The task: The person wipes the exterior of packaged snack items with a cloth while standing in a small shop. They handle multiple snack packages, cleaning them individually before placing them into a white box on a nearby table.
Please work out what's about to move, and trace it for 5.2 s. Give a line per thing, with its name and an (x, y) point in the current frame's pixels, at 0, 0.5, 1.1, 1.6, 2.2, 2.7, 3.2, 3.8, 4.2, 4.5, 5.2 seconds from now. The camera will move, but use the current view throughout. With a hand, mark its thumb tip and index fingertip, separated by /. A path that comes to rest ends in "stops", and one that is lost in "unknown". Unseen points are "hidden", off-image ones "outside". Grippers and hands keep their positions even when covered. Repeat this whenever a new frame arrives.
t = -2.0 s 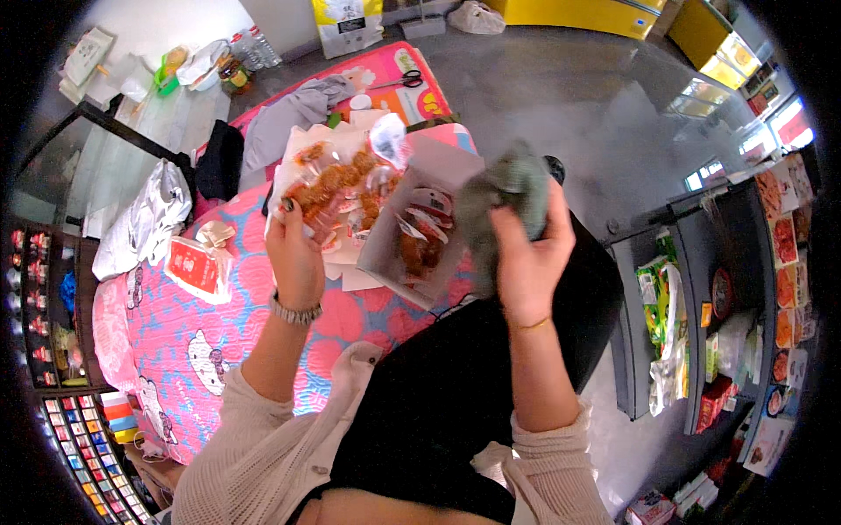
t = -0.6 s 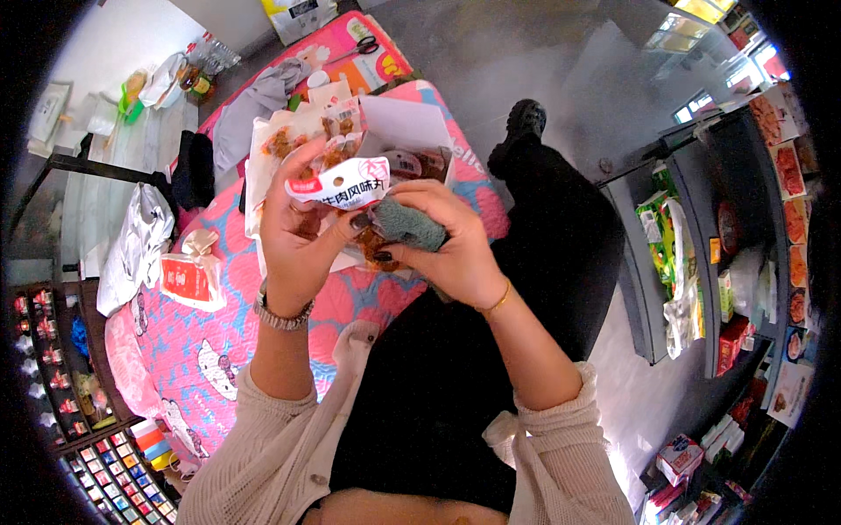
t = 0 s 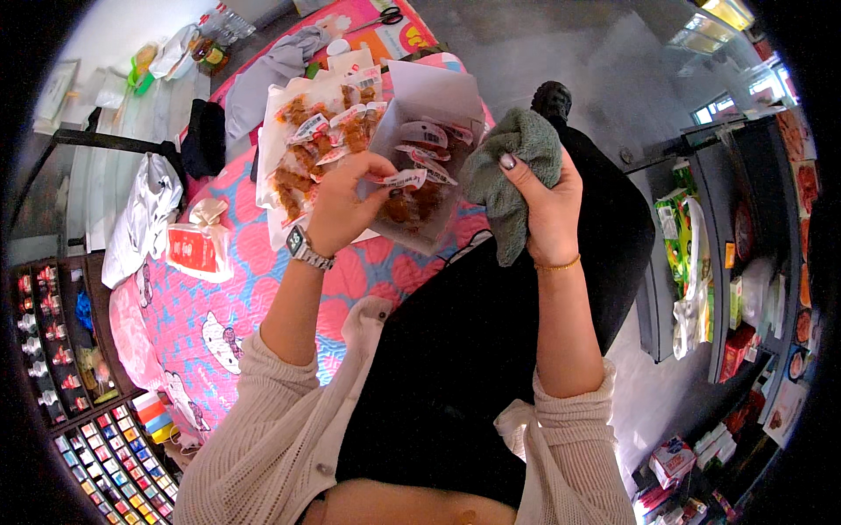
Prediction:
green cleaning cloth: (510, 171) (508, 176) (511, 171) (508, 166) (368, 140) (397, 162) (529, 170) (517, 176) (542, 188) (559, 192) (358, 120)
clear meatball snack packet: (297, 110) (297, 110) (295, 122) (312, 139) (344, 113) (382, 120) (378, 164) (399, 201) (399, 201) (399, 201) hidden
clear meatball snack packet: hidden hidden hidden hidden hidden hidden hidden hidden (312, 132) (315, 141) (396, 57)
left hand: (386, 189)/(386, 173) (348, 145)/(347, 119) (283, 131)/(282, 115) (312, 153)/(313, 144) (301, 105)/(331, 91) (335, 108)/(376, 90) (328, 125)/(323, 119) (332, 149)/(325, 127) (350, 180)/(325, 134) (337, 171)/(322, 138) (372, 125)/(359, 66)
right hand: (502, 158)/(513, 131) (498, 166)/(509, 138) (510, 158)/(518, 135) (505, 151)/(512, 130) (391, 189)/(360, 148) (407, 197)/(387, 159) (540, 163)/(551, 134) (526, 165)/(535, 140) (554, 170)/(551, 153) (570, 174)/(565, 156) (379, 163)/(338, 118)

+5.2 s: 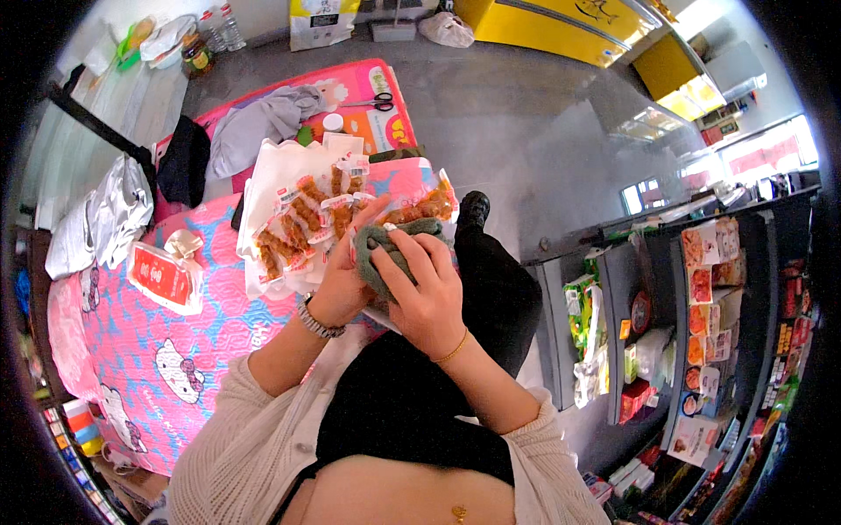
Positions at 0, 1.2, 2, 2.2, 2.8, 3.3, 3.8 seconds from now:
green cleaning cloth: (388, 252) (493, 262) (466, 289) (450, 284) (388, 215) (405, 242) (489, 295)
clear meatball snack packet: (418, 210) (407, 266) (371, 288) stops
clear meatball snack packet: (342, 218) (342, 218) (326, 218) (330, 224) (405, 225) (374, 210) (378, 255)
left hand: (391, 253)/(383, 196) (408, 265)/(421, 243) (320, 215)/(311, 206) (325, 212)/(319, 210) (353, 219)/(340, 197) (359, 218)/(357, 226) (348, 224)/(339, 226)
right hand: (394, 281)/(379, 251) (502, 249)/(507, 235) (473, 277)/(480, 259) (455, 273)/(460, 254) (358, 254)/(366, 217) (386, 270)/(409, 233) (499, 284)/(504, 267)

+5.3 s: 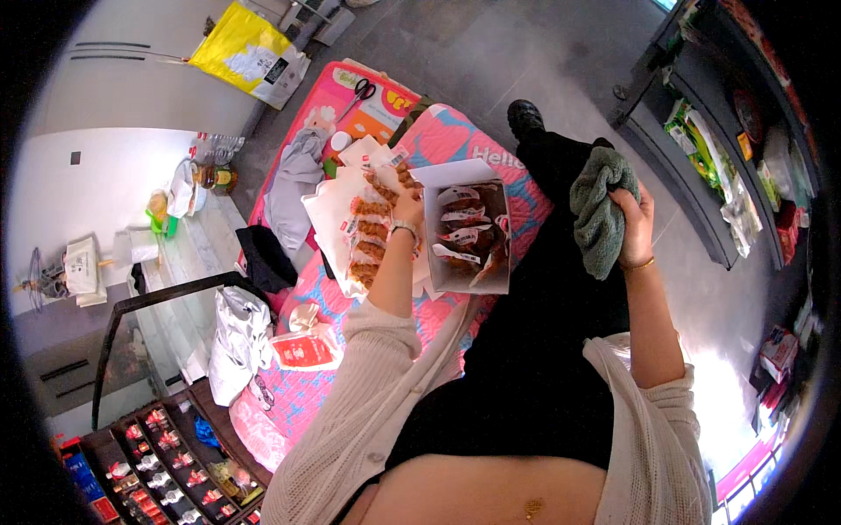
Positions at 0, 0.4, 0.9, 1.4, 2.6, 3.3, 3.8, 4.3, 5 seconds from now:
green cleaning cloth: (601, 207) (592, 209) (435, 214) (482, 246) (530, 252) (543, 249) (510, 253) (531, 254) (536, 233)
clear meatball snack packet: (413, 210) (361, 209) (416, 195) (457, 274) (479, 233) (479, 209) (477, 205) (460, 204) (460, 204)
clear meatball snack packet: (405, 176) (405, 176) (405, 176) (405, 176) (405, 176) (405, 176) (405, 176) (406, 178) (358, 174)
left hand: (427, 195)/(418, 197) (361, 210)/(356, 209) (430, 259)/(414, 207) (466, 310)/(466, 252) (496, 212)/(484, 185) (485, 203)/(484, 191) (461, 199)/(460, 202) (393, 170)/(384, 169) (379, 183)/(362, 172)
right hand: (612, 190)/(605, 174) (600, 195)/(593, 175) (445, 248)/(423, 222) (494, 275)/(473, 251) (539, 246)/(529, 220) (552, 242)/(543, 216) (524, 262)/(505, 236) (534, 247)/(523, 218) (541, 225)/(530, 191)

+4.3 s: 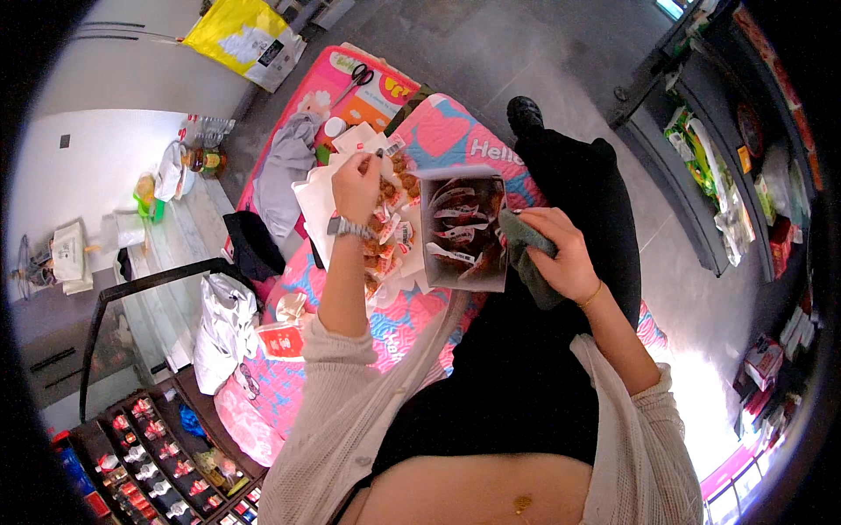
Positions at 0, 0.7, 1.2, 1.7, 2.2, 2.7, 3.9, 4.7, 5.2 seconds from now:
green cleaning cloth: (528, 253) (536, 233) (445, 216) (573, 374) (544, 429) (541, 433) (504, 217) (513, 230) (493, 285)
clear meatball snack packet: (403, 171) (354, 163) (434, 217) (425, 222) (420, 227) (433, 219) (446, 173) (479, 175) (404, 209)
left hand: (388, 160)/(378, 158) (372, 173)/(355, 161) (437, 245)/(425, 192) (425, 252)/(424, 192) (423, 252)/(421, 195) (432, 250)/(426, 190) (420, 207)/(437, 188) (458, 204)/(475, 186) (394, 207)/(391, 179)
right hand: (532, 247)/(522, 216) (541, 225)/(532, 190) (464, 250)/(440, 216) (549, 388)/(531, 381) (549, 427)/(519, 432) (535, 386)/(517, 370) (470, 250)/(472, 228) (492, 276)/(495, 252) (510, 302)/(500, 276)

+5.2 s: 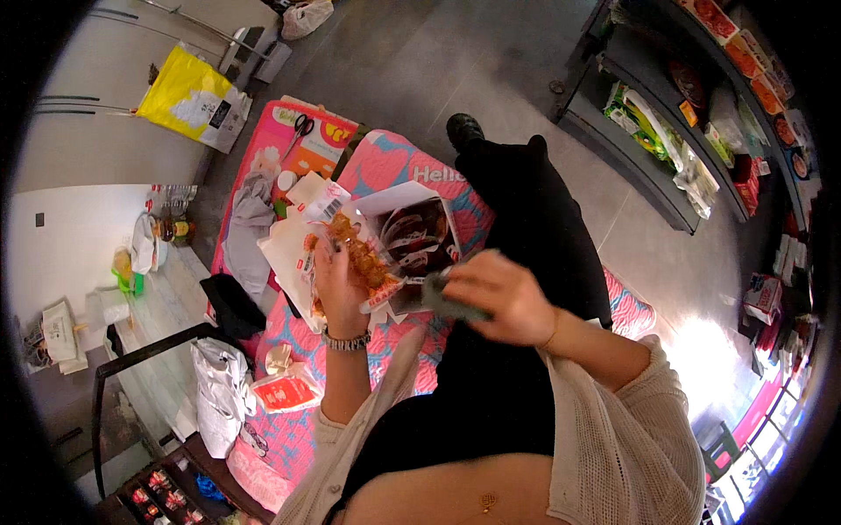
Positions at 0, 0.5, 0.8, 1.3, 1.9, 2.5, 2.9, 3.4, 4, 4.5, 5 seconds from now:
green cleaning cloth: (449, 301) (514, 260) (516, 252) (535, 216) (534, 219) (531, 218) (534, 216) (537, 217) (398, 248) (410, 278) (455, 211)
clear meatball snack packet: (357, 247) (419, 247) (415, 260) (395, 225) (402, 228) (427, 219) (421, 217) (421, 217) hidden hidden hidden
clear meatball snack packet: (328, 225) (328, 225) (328, 225) (328, 225) (328, 225) (328, 225) (334, 226) (352, 208) (374, 276) (380, 247) (400, 259)
left hand: (347, 247)/(340, 221) (397, 245)/(414, 215) (410, 257)/(395, 219) (394, 230)/(383, 209) (398, 239)/(394, 210) (417, 222)/(417, 219) (336, 213)/(313, 215) (359, 219)/(352, 227) (343, 275)/(357, 260) (385, 289)/(381, 229) (382, 288)/(382, 244)
right hand: (471, 313)/(453, 291) (522, 253)/(515, 223) (524, 244)/(518, 216) (548, 195)/(539, 177) (546, 199)/(537, 181) (542, 197)/(532, 178) (547, 197)/(535, 180) (551, 197)/(541, 180) (425, 261)/(394, 235) (426, 306)/(398, 292) (458, 199)/(438, 166)

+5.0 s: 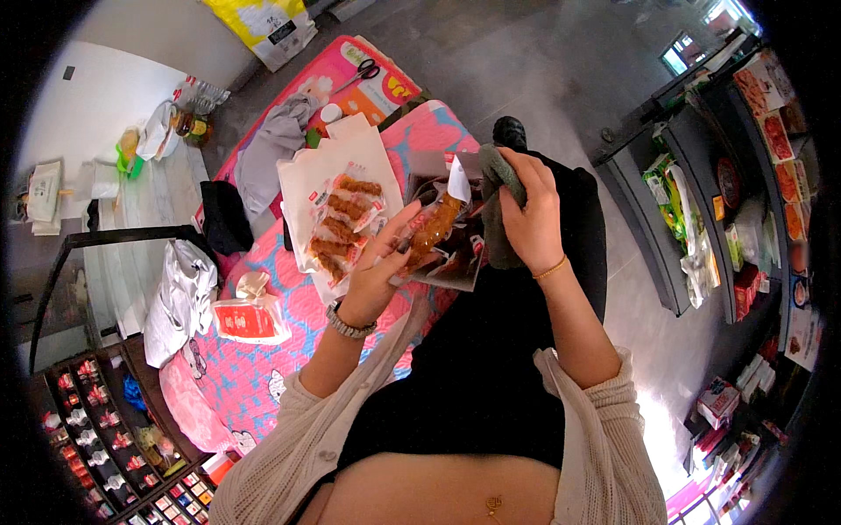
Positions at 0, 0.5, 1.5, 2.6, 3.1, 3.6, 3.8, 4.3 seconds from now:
green cleaning cloth: (501, 199) (479, 254) (497, 197) (465, 238) (478, 268) (471, 268) (469, 256) (469, 274)
clear meatball snack packet: (435, 223) (437, 238) (412, 225) (375, 222) (382, 188) (388, 179) (400, 178) (419, 187)
left hand: (407, 244)/(418, 203) (405, 270)/(422, 221) (384, 239)/(394, 204) (367, 225)/(354, 194) (388, 195)/(383, 170) (404, 184)/(403, 160) (410, 185)/(411, 164) (431, 195)/(435, 182)
right hand: (507, 190)/(503, 152) (455, 212)/(466, 180) (494, 202)/(502, 167) (458, 233)/(447, 192) (443, 237)/(444, 213) (434, 242)/(428, 214) (433, 239)/(424, 217) (440, 246)/(441, 237)

